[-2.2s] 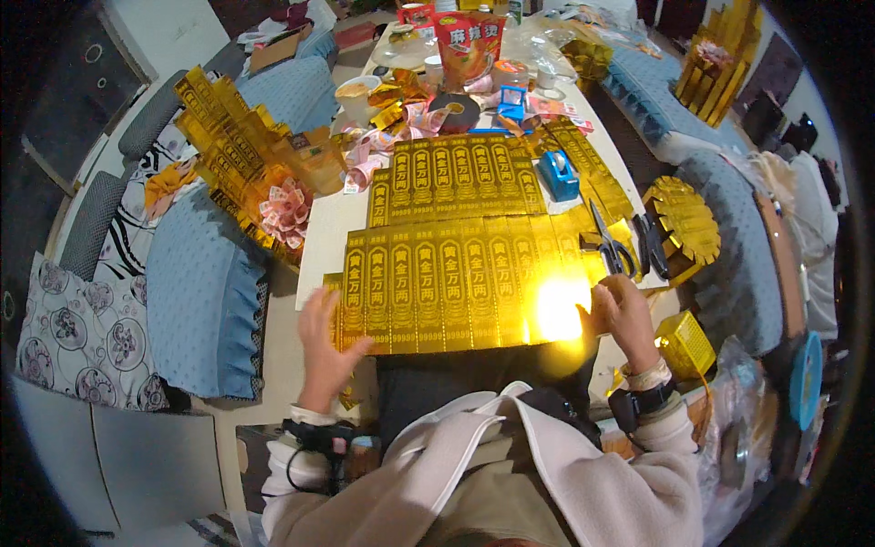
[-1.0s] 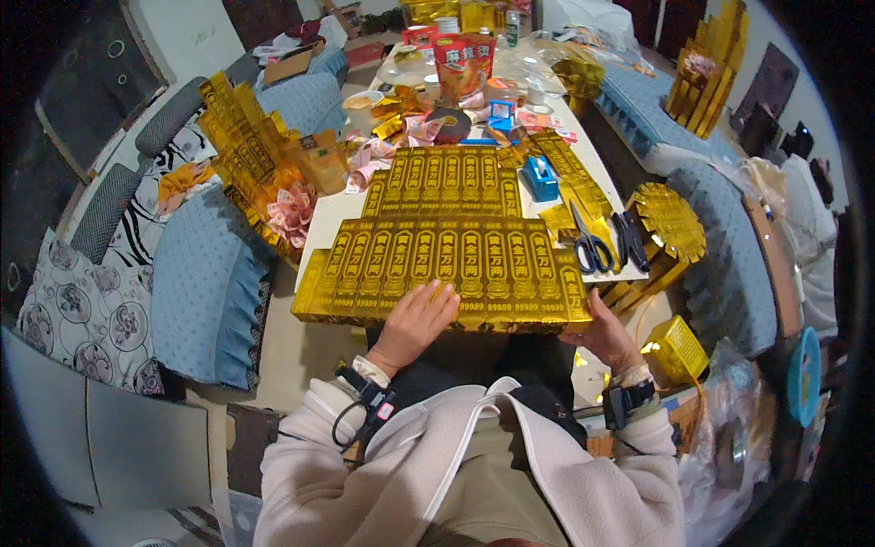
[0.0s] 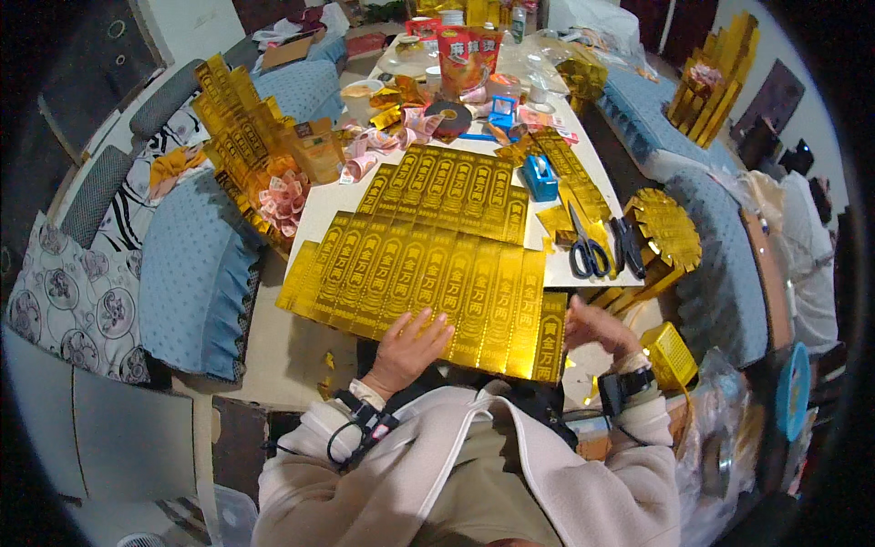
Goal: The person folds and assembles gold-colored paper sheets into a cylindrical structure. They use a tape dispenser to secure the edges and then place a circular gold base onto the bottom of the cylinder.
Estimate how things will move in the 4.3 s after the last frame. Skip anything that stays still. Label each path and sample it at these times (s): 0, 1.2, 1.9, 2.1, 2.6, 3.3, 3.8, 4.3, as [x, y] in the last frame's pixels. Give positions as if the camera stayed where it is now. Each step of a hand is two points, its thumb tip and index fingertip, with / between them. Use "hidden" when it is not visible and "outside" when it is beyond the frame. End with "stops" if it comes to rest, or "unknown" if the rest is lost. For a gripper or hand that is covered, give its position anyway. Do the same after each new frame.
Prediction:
stepped gold paper panel assembly: [433, 256] [423, 246] [434, 225] [443, 215] [307, 171] [390, 194] [406, 213] [407, 238]
left hand: [436, 346]/[451, 328] [399, 321]/[405, 307] [366, 293]/[355, 262] [336, 283]/[304, 246] [193, 265]/[168, 217] [275, 180]/[276, 165] [312, 170]/[319, 168] [315, 194]/[324, 195]
right hand: [573, 296]/[557, 324] [520, 217]/[507, 172] [534, 159]/[523, 129] [553, 129]/[536, 94] [580, 112]/[554, 47] [473, 103]/[468, 95] [475, 150]/[482, 147] [465, 171]/[476, 168]

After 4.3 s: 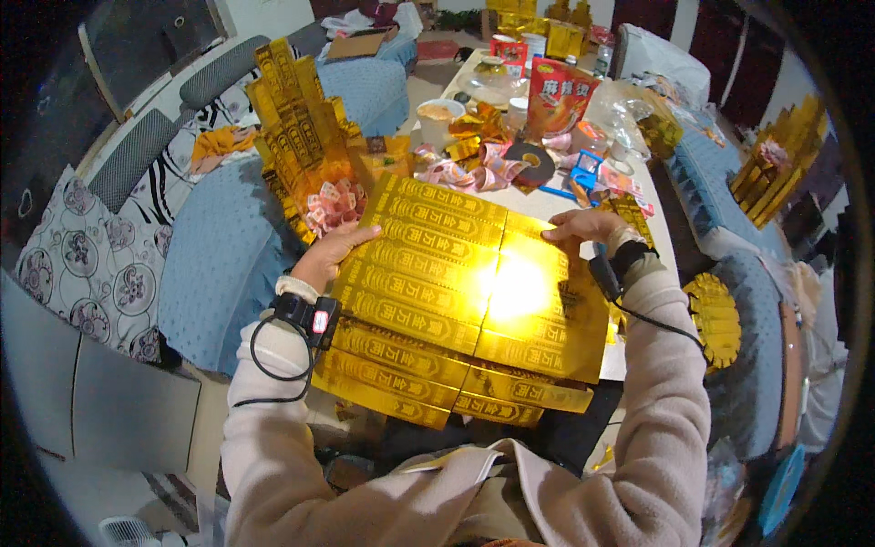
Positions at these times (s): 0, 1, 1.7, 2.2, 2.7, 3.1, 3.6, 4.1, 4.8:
stepped gold paper panel assembly: [468, 294] [459, 311] [465, 301] [470, 296] [478, 294] [479, 305] [489, 313] [488, 323] [467, 316]
left hand: [376, 228]/[385, 227] [361, 171]/[363, 191] [384, 169]/[393, 173] [394, 159]/[406, 163] [406, 159]/[414, 156] [421, 179]/[417, 176] [445, 181]/[443, 179] [446, 195]/[448, 187] [331, 301]/[321, 281]
right hand: [543, 234]/[549, 225] [536, 245]/[530, 247] [545, 250]/[539, 250] [554, 250]/[544, 250] [559, 257]/[552, 256] [550, 256]/[549, 258] [567, 272]/[570, 268] [563, 282]/[562, 282] [558, 255]/[562, 260]

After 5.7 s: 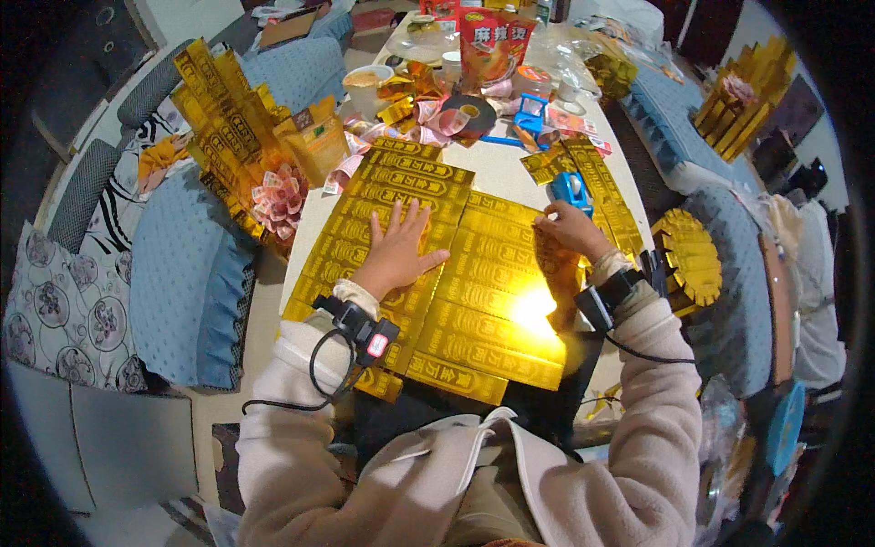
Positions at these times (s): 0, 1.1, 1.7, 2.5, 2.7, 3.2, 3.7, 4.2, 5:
left hand: [447, 254]/[425, 206] [381, 198]/[354, 182] [402, 204]/[347, 179] [465, 224]/[421, 188] unknown
right hand: [535, 220]/[549, 214] [556, 263]/[572, 235] [547, 261]/[569, 236] [574, 226]/[586, 214] [581, 198]/[584, 197] [596, 200]/[589, 204] [578, 224]/[580, 237] [488, 192]/[496, 199] [470, 202]/[495, 208]

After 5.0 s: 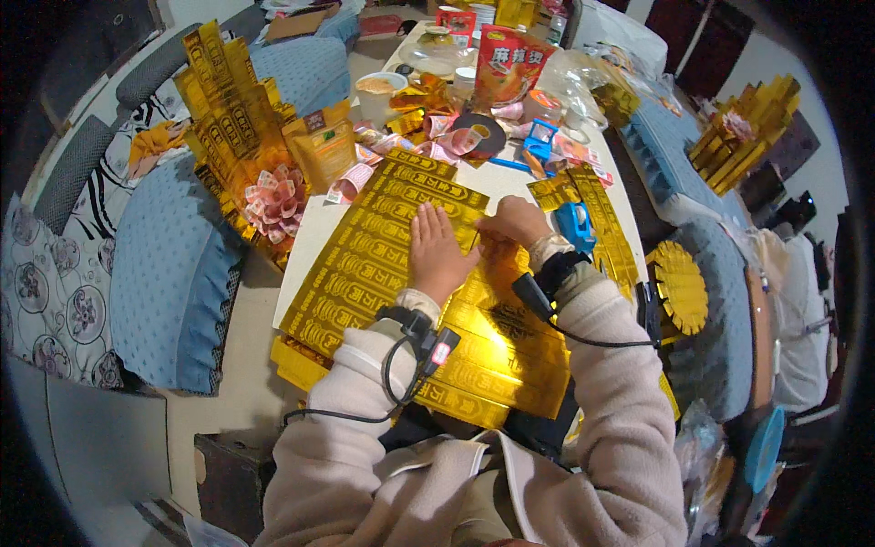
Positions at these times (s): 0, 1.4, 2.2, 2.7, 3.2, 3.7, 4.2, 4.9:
left hand: [476, 247]/[434, 206] [472, 246]/[431, 205] [475, 246]/[434, 205] [473, 250]/[438, 207] [474, 249]/[435, 206] [473, 249]/[436, 207] [455, 274]/[439, 231] [454, 275]/[438, 231]
right hand: [475, 224]/[498, 231] [589, 249]/[589, 260] [501, 227]/[507, 237] [474, 238]/[485, 242] [472, 244]/[497, 246] [574, 227]/[582, 223] [587, 226]/[588, 234] [586, 245]/[587, 258]

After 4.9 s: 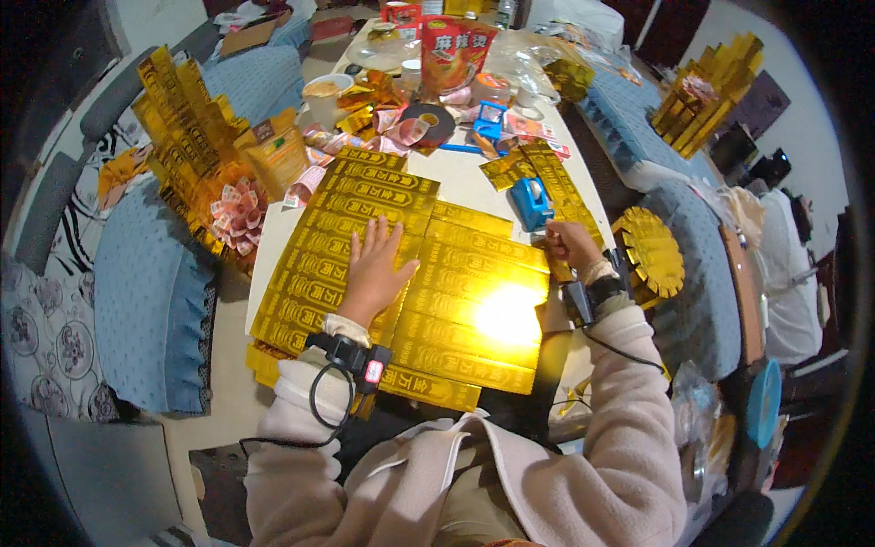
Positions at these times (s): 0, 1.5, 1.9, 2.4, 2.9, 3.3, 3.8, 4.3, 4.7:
left hand: [414, 264]/[395, 222] [421, 258]/[411, 219] [416, 265]/[414, 231] [407, 287]/[395, 243] unknown
right hand: [547, 219]/[549, 232] [458, 244]/[479, 246] [545, 205]/[549, 207] [551, 204]/[547, 209] [551, 223]/[552, 232] [552, 203]/[552, 214] [419, 260]/[428, 270] [418, 266]/[439, 277] [449, 274]/[477, 276]

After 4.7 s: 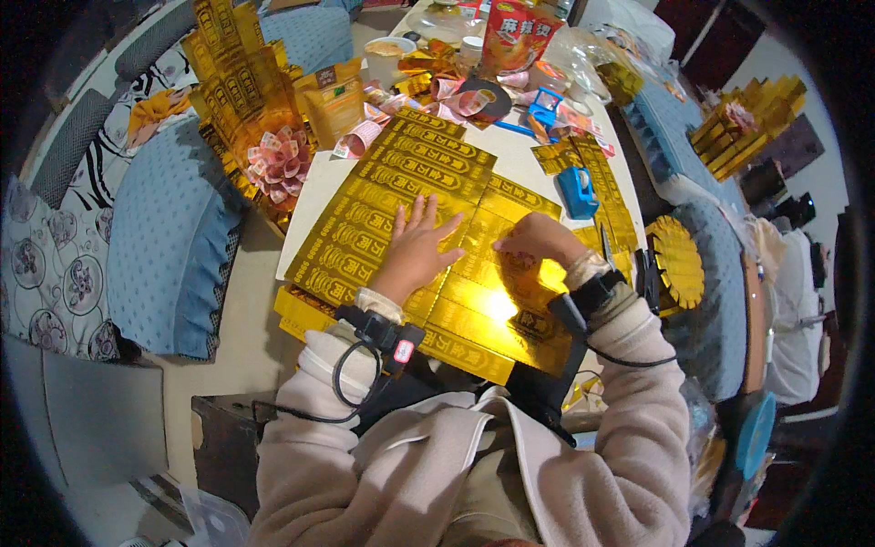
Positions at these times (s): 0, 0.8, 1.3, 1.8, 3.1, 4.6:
left hand: [458, 253]/[458, 214] [442, 275]/[440, 236] [442, 275]/[438, 236] [444, 275]/[441, 235] [452, 274]/[451, 230] [447, 342]/[445, 288]
right hand: [493, 246]/[518, 253] [588, 197]/[589, 205] [604, 204]/[598, 208] [587, 213]/[586, 223] [457, 256]/[478, 266] [600, 208]/[597, 217]

